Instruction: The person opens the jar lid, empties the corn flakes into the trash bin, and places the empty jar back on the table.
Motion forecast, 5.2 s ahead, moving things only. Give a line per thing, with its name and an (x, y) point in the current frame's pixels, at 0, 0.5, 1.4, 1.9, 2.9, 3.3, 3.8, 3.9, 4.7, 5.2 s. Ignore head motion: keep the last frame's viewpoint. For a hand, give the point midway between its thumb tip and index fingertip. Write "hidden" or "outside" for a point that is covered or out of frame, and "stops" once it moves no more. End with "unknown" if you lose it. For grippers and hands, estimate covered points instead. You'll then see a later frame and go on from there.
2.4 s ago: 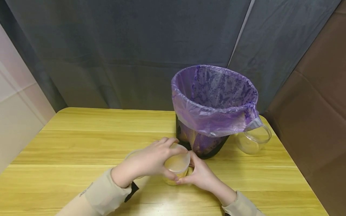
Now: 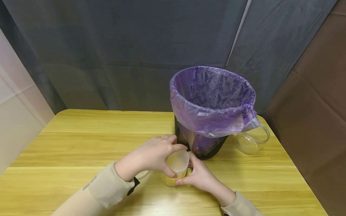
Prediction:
translucent round plastic lid: (176, 160) (176, 159) (176, 159) (175, 159) (173, 149) (169, 142) (165, 138) (163, 137) (156, 137) (154, 140)
left hand: (174, 162) (175, 159) (173, 163) (174, 162) (173, 148) (169, 143) (163, 138) (162, 136) (155, 135) (152, 138)

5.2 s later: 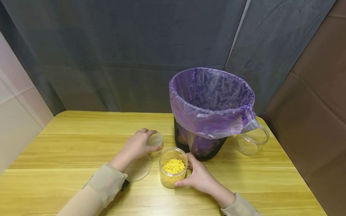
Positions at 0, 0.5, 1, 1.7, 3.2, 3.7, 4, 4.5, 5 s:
left hand: (152, 139) (151, 143) (151, 143) (151, 143) (151, 141) (153, 137) (154, 131) (157, 126) (157, 122)

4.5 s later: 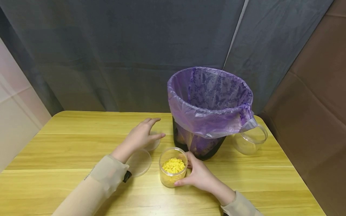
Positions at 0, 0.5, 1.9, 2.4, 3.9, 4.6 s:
clear plastic corn flake jar: (174, 167) (175, 165) (193, 156) (204, 153) (233, 137) (250, 118)
left hand: (155, 126) (156, 121) (162, 103) (172, 99) (174, 103) (173, 104)
right hand: (169, 169) (172, 167) (189, 157) (199, 156) (227, 144) (242, 126)

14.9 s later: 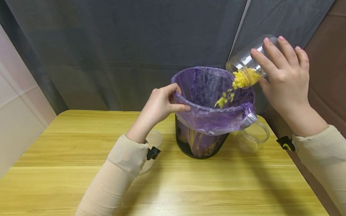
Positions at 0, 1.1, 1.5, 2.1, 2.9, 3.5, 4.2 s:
clear plastic corn flake jar: (253, 62) (250, 62) (248, 63) (246, 63) (242, 67) (240, 70) (239, 72)
right hand: (249, 65) (248, 62) (245, 63) (241, 63) (241, 66) (236, 70) (236, 72)

